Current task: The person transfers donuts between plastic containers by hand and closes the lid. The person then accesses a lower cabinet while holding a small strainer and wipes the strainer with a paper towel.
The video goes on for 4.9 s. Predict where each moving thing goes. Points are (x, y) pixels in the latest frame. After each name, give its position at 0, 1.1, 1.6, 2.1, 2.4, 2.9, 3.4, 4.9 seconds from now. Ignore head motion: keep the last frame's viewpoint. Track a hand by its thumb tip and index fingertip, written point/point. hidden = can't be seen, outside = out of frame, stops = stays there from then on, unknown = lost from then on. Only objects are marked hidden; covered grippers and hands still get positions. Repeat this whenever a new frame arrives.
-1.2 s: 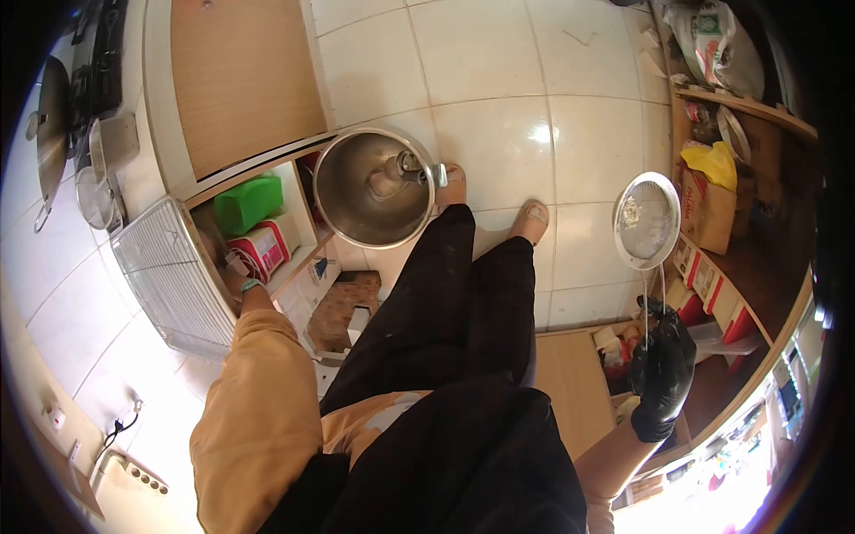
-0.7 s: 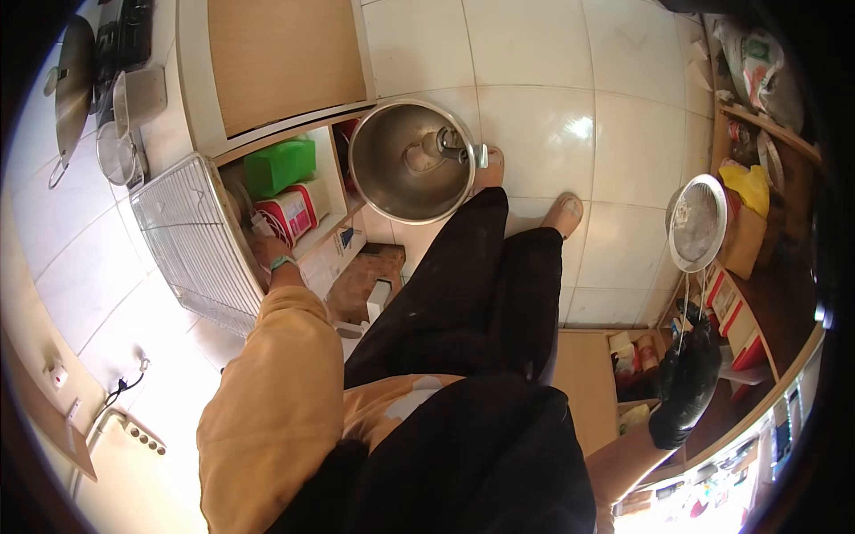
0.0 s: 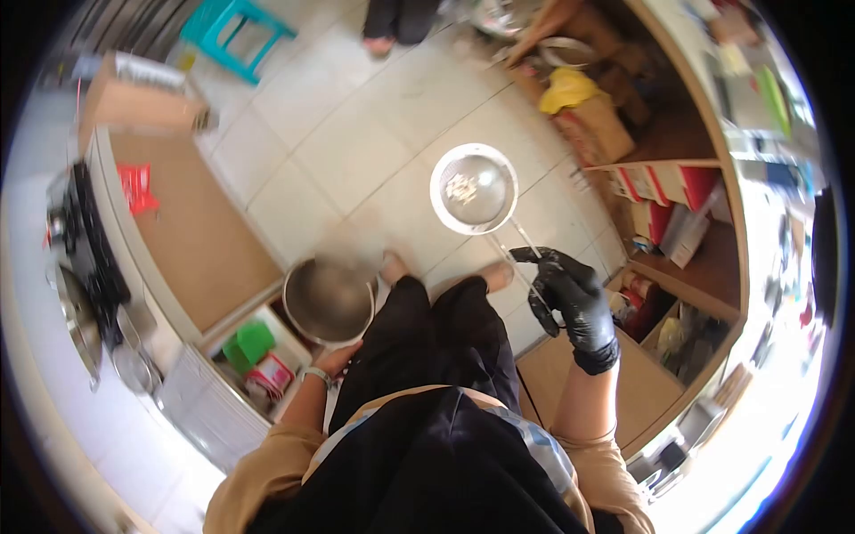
small metal strainer: (476, 191) (750, 368) (765, 346) (762, 361) (764, 366) (767, 362) (766, 362) (771, 370)
left hand: (362, 341)/(369, 349) (676, 261)/(651, 255) (781, 300)/(770, 298) (812, 282)/(808, 282) (813, 274)/(814, 273) (798, 270)/(799, 265) (797, 263)/(796, 259) unknown
right hand: (551, 264)/(523, 256) (735, 403)/(734, 392) (757, 374)/(755, 364) (756, 386)/(755, 376) (761, 382)/(761, 382) (767, 378)/(766, 375) (765, 380)/(764, 372) (765, 392)/(764, 383)

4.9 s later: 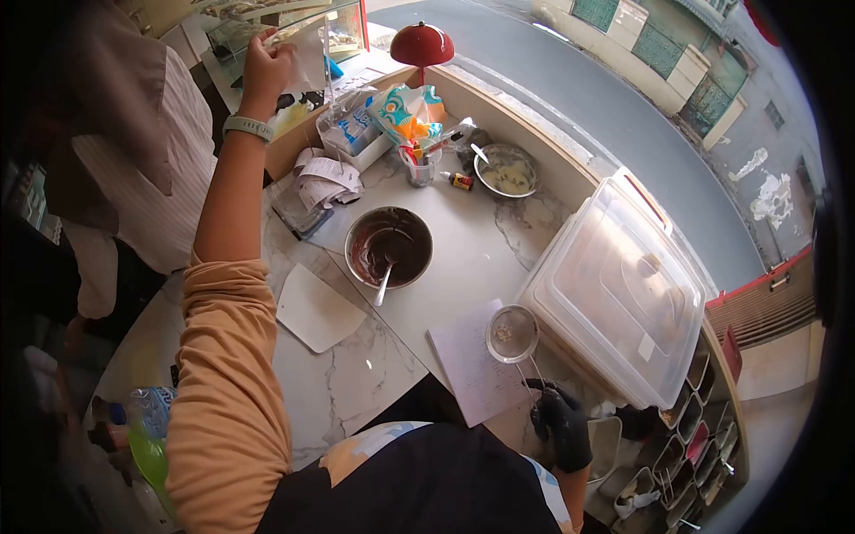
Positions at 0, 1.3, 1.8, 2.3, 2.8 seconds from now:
small metal strainer: (513, 335) (372, 463) (370, 443) (403, 434) (375, 404)
white paper towel: (303, 60) (409, 528) (384, 511) (398, 483) (342, 426)
left hand: (291, 43)/(280, 37) (405, 507)/(393, 504) (369, 508)/(367, 505) (382, 498)/(398, 477) (331, 433)/(319, 414)
right hand: (549, 390)/(529, 385) (407, 517)/(406, 490) (406, 500)/(401, 478) (427, 493)/(426, 470) (409, 463)/(402, 446)

